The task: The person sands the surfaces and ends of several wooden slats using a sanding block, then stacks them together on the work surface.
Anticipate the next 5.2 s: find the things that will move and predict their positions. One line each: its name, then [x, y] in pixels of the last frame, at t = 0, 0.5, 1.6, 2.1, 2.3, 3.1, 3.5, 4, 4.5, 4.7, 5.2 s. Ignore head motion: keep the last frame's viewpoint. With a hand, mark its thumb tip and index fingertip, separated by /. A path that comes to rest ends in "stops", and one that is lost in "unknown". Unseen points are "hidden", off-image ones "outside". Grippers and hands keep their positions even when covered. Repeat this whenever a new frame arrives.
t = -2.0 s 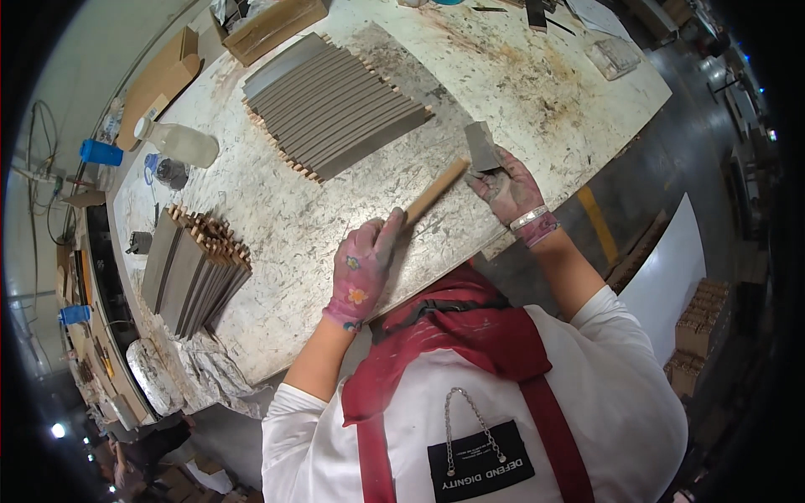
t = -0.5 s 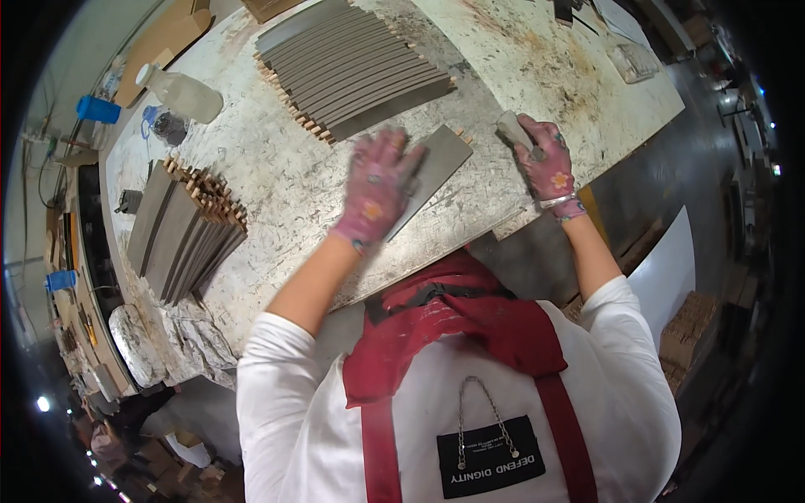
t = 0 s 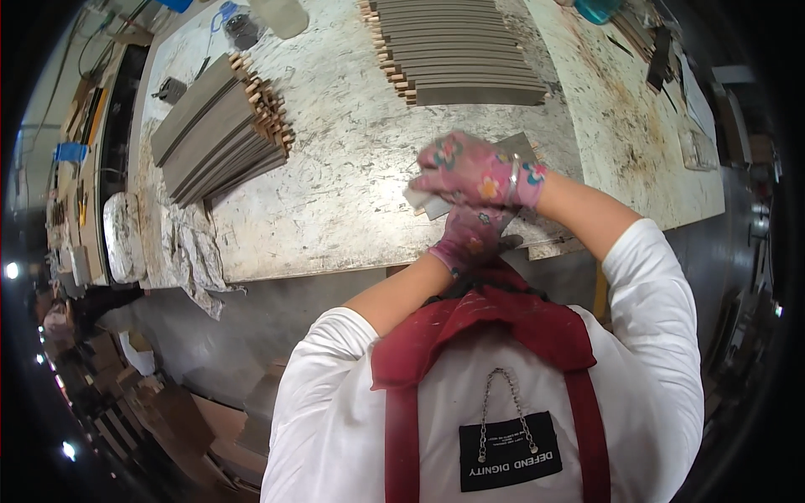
gray sanding block: [421, 192] [514, 119] [532, 119] [553, 70] [561, 105] [523, 135] [559, 189] [533, 183] [401, 147] [392, 175] [576, 173]
gray wooden slat with dowels: [478, 177] [452, 188] [198, 128] stops
gray wooden slat with dowels: [481, 96] [481, 96] [481, 96] [476, 102] [474, 131] [479, 157] [470, 180] [466, 185] [448, 186] [467, 180] [458, 185]
gray wooden slat with dowels: [479, 84] [479, 84] [479, 84] [477, 87] [478, 109] stops
left hand: [512, 240]/[510, 203] [435, 216]/[420, 163] [224, 150]/[210, 110] [441, 123]/[413, 85] [426, 143]/[414, 113] [452, 187]/[466, 146] [439, 205]/[460, 171] [455, 223]/[471, 191] [479, 240]/[476, 201] [460, 248]/[457, 210] [400, 218]/[388, 167]
right hand: [439, 189]/[417, 183] [521, 134]/[518, 110] [552, 132]/[541, 111] [565, 85]/[558, 76] [572, 118]/[562, 108] [522, 151]/[531, 133] [554, 199]/[560, 181] [534, 200]/[535, 175] [419, 168]/[398, 153] [403, 188]/[395, 165] [578, 173]/[584, 157]

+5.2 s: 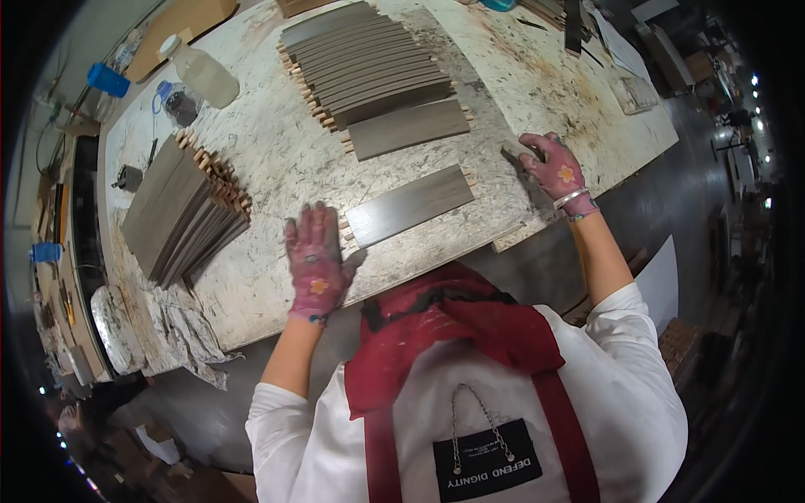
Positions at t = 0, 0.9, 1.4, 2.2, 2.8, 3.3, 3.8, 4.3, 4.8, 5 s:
gray sanding block: [518, 158] [515, 152] [449, 158] [494, 174] [483, 179] [512, 179] [489, 196] [360, 246] [401, 146] [454, 126]
gray wooden slat with dowels: [410, 205] [412, 199] [411, 193] [408, 197] [408, 197] [399, 195] [402, 196] [404, 201] [405, 200] [375, 201]
left hand: [366, 250]/[341, 207] [382, 214]/[378, 186] [404, 225]/[399, 183] [392, 198]/[405, 173] [390, 200]/[402, 174] [449, 211]/[460, 201] [429, 202]/[423, 162] [458, 205]/[453, 181] [391, 229]/[383, 193] [350, 215]/[350, 192]
right hand: [520, 158]/[521, 141] [531, 155]/[517, 147] [450, 170]/[457, 150] [495, 182]/[489, 163] [493, 191]/[488, 168] [510, 190]/[513, 165] [494, 207]/[489, 181] [378, 237]/[358, 222] [417, 156]/[402, 132] [466, 139]/[457, 121]

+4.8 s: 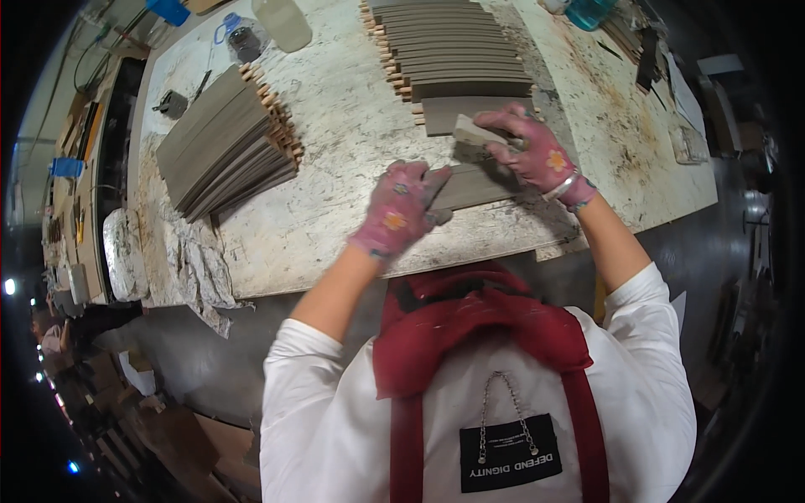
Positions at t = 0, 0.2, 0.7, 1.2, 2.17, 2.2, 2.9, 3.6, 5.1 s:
gray sanding block: [477, 133] [530, 129] [483, 153] [394, 203] [439, 145] [439, 145] [444, 138] [510, 135] [533, 143]
gray wooden slat with dowels: [463, 187] [434, 181] [445, 181] [426, 185] [412, 189] [414, 188] [414, 188] [414, 185] [195, 111]
gray wooden slat with dowels: [477, 114] [477, 114] [477, 114] [477, 114] [477, 114] [477, 114] [477, 114] [477, 114] [480, 159]
left hand: [443, 213]/[443, 175] [407, 188]/[411, 166] [421, 207]/[420, 166] [466, 233]/[464, 199] [402, 230]/[379, 184] [393, 234]/[369, 188] [397, 219]/[371, 173] [420, 208]/[413, 154] [446, 203]/[444, 149]
right hand: [490, 147]/[481, 121] [539, 145]/[533, 125] [486, 169]/[491, 148] [421, 212]/[408, 190] [448, 156]/[445, 136] [448, 156]/[445, 136] [448, 150]/[443, 132] [526, 151]/[516, 131] [540, 152]/[546, 139]

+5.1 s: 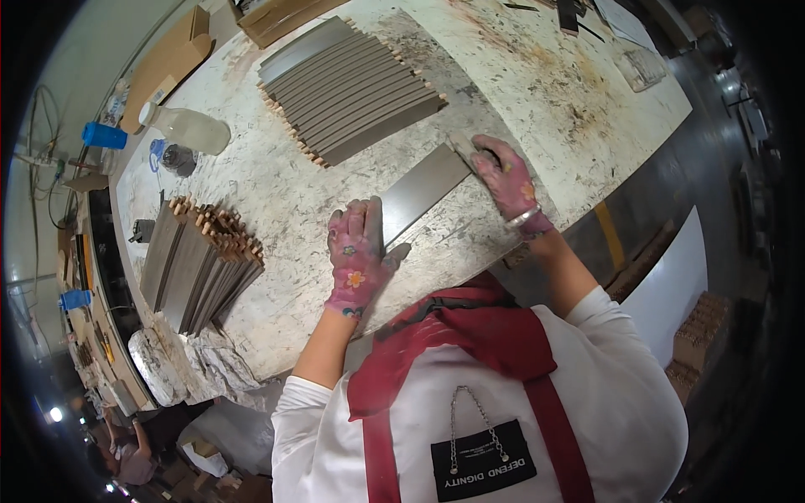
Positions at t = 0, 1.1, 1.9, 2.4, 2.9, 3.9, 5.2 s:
gray sanding block: [467, 151] [393, 188] [346, 187] [493, 135] [507, 170] [372, 259] [344, 180]
gray wooden slat with dowels: [415, 195] [413, 198] [414, 208] [415, 199] [403, 213] [397, 196] [399, 205]
left hand: [401, 247]/[377, 200] [435, 254]/[429, 218] [469, 249]/[454, 207] [398, 245]/[369, 202] [371, 219]/[369, 208] [376, 196]/[383, 175] [441, 232]/[425, 197]
right hand: [475, 159]/[479, 140] [402, 199]/[393, 181] [365, 195]/[346, 190] [494, 136]/[495, 120] [514, 178]/[508, 158] [386, 259]/[379, 249] [365, 187]/[341, 178]

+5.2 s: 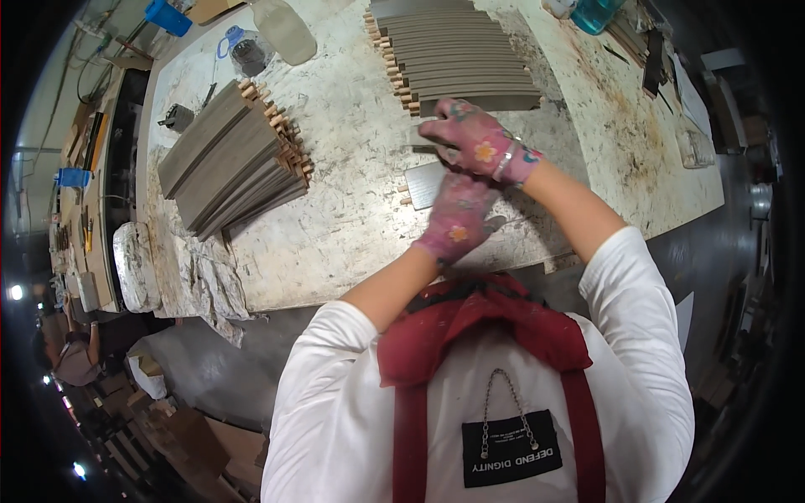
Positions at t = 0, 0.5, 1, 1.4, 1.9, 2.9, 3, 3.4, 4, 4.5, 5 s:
gray sanding block: [426, 135] [526, 144] [548, 155] [492, 150] [293, 85] [368, 196] [374, 199] [372, 197] [381, 197] stops
gray wooden slat with dowels: [463, 180] [446, 153] [312, 175] [220, 164] [226, 173] stops
left hand: [496, 219]/[492, 181] [443, 171]/[430, 135] [322, 210]/[296, 154] [225, 165]/[190, 133] [194, 149]/[186, 133] [158, 158]/[156, 161] [173, 148]/[170, 151] [210, 112]/[211, 113] [168, 110]/[169, 107] [183, 121]/[179, 108] [158, 116]/[166, 111]
right hand: [444, 149]/[424, 132] [535, 155]/[530, 131] [556, 162]/[552, 139] [504, 161]/[497, 138] [299, 79]/[296, 76] [381, 189]/[372, 185] [388, 194]/[379, 189] [387, 193]/[380, 185] [398, 184]/[387, 182] [393, 179]/[387, 179] [393, 180]/[388, 178]

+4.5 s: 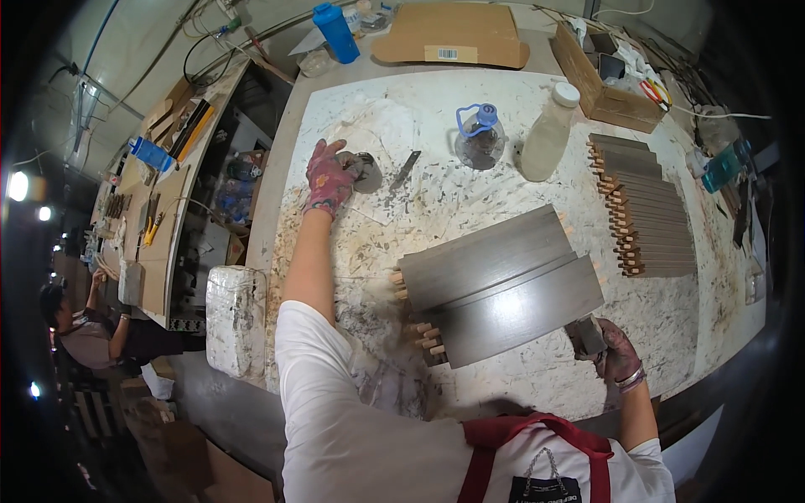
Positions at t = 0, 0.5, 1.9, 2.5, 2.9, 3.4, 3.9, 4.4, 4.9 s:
thin wooden applicator stick: [348, 163] [337, 166] [496, 235] [520, 225] [527, 223] [534, 226] [532, 225] [539, 229] [502, 222]
left hand: [346, 169]/[345, 152] [325, 152]/[335, 149] [493, 212]/[484, 218] [514, 203]/[510, 203] [520, 204]/[518, 204] [532, 206]/[528, 208] [528, 206]/[528, 204] [533, 210]/[529, 211] [494, 200]/[489, 204]

